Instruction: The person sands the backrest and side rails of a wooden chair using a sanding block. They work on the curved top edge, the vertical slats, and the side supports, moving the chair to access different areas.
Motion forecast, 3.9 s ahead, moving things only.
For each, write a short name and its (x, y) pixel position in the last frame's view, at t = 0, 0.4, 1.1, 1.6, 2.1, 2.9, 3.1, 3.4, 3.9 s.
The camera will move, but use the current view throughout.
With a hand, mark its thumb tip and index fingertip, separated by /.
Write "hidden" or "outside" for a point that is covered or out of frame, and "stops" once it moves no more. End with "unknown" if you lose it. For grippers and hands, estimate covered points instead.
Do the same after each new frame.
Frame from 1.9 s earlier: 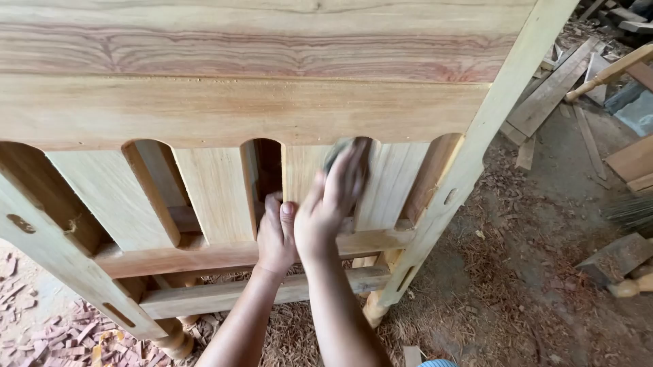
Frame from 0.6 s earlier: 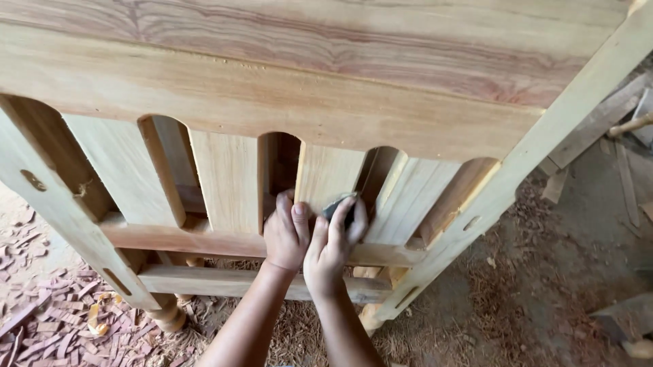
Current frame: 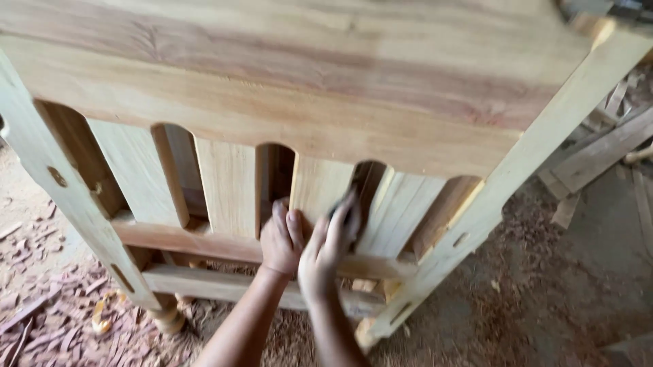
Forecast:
small grey-green sanding block: (345, 212) (338, 223) (357, 265) (382, 221) (384, 209) (371, 210) (385, 173) (379, 186) (386, 183)
left hand: (295, 211)/(292, 201) (295, 210)/(293, 200) (359, 299)/(342, 247) (386, 237)/(367, 207) (399, 218)/(364, 197) (389, 223)/(355, 199) (402, 193)/(365, 161) (403, 204)/(360, 174) (408, 203)/(370, 169)
right hand: (323, 221)/(347, 199) (320, 228)/(344, 204) (346, 279)/(360, 249) outside outside outside (528, 4)/outside (521, 1)/outside outside

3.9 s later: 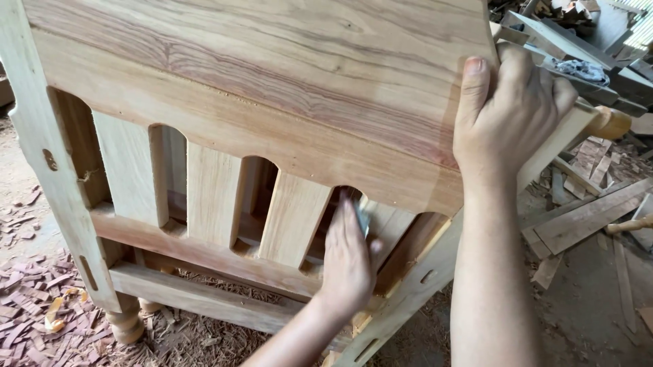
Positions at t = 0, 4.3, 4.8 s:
small grey-green sanding block: (361, 220) (414, 261) (410, 289)
left hand: (379, 242)/(348, 205) (391, 292)/(403, 252) (382, 304)/(399, 271)

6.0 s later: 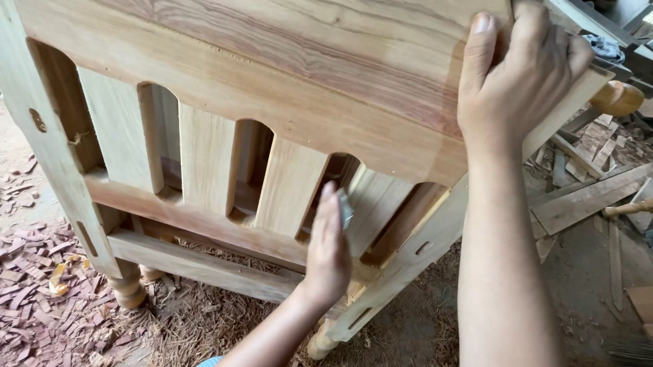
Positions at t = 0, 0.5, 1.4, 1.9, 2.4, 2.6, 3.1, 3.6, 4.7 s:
small grey-green sanding block: (344, 208) (345, 216) (338, 201) (359, 186) (364, 176) (345, 227) (335, 222) (375, 199) (315, 189)
left hand: (341, 224)/(343, 192) (337, 229)/(339, 199) (338, 225)/(331, 190) (352, 215)/(345, 181) (368, 205)/(347, 171) (344, 237)/(335, 209) (313, 247)/(326, 214) (352, 222)/(360, 192) (313, 195)/(293, 177)
right hand: (495, 32)/outside (498, 28)/(509, 4) (502, 20)/(505, 18) (496, 21)/(502, 18) (497, 23)/(501, 25) (489, 25)/(497, 21) (489, 30)/outside (497, 22)/(503, 18) (489, 37)/(498, 28)

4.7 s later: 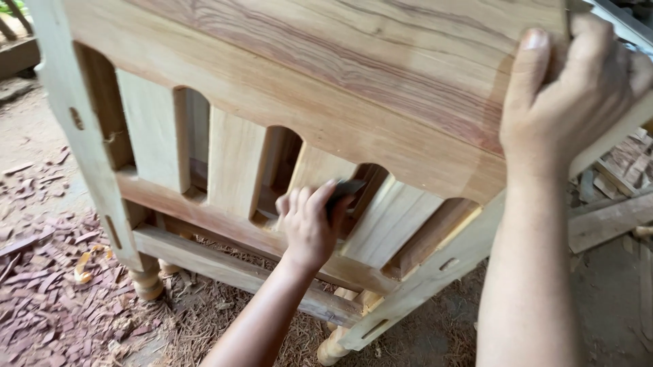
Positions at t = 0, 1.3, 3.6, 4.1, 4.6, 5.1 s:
small grey-green sanding block: (346, 192) (319, 165) (240, 100) (236, 149) (237, 123) (243, 68)
left hand: (343, 198)/(326, 179) (305, 189)/(301, 159) (248, 128)/(228, 94) (242, 166)/(232, 139) (244, 141)/(232, 112) (257, 95)/(267, 71)
right hand: (546, 47)/(556, 38) (541, 66)/(554, 61) unknown

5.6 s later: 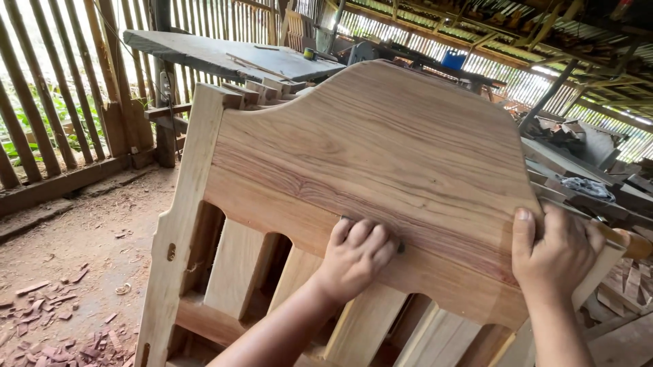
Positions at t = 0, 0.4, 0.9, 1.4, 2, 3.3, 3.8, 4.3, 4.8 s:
small grey-green sanding block: (372, 236) (265, 193) (485, 339) (389, 278) (449, 270) (320, 223) (242, 194) (345, 218) (295, 206)
left hand: (368, 244)/(380, 236) (266, 200)/(281, 185) (477, 341)/(477, 330) (389, 277)/(377, 265) (249, 213)/(204, 181) (210, 219)/(171, 191) stops
right hand: (528, 218)/(538, 226) (527, 215)/(534, 226) (523, 209)/(530, 211) (425, 299)/(439, 268) (433, 278)/(464, 254) (322, 233)/(318, 220) (249, 198)/(244, 186) (350, 225)/(343, 208) (309, 212)/(296, 194)

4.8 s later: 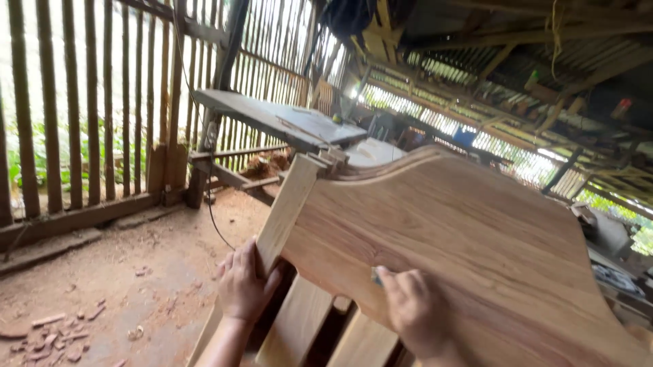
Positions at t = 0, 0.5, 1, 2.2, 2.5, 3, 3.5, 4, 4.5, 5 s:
small grey-green sanding block: (379, 275) (326, 250) (318, 247) (314, 247) (304, 242) (327, 257) (381, 291) (423, 319) (428, 319) (405, 309)
right hand: (390, 282)/(382, 264) (328, 255)/(321, 240) (323, 247)/(314, 234) (320, 249)/(311, 236) (317, 248)/(310, 235) (339, 265)/(334, 252) (376, 290)/(378, 281) (414, 315)/(416, 306) (424, 316)/(420, 308) (407, 310)/(406, 302)

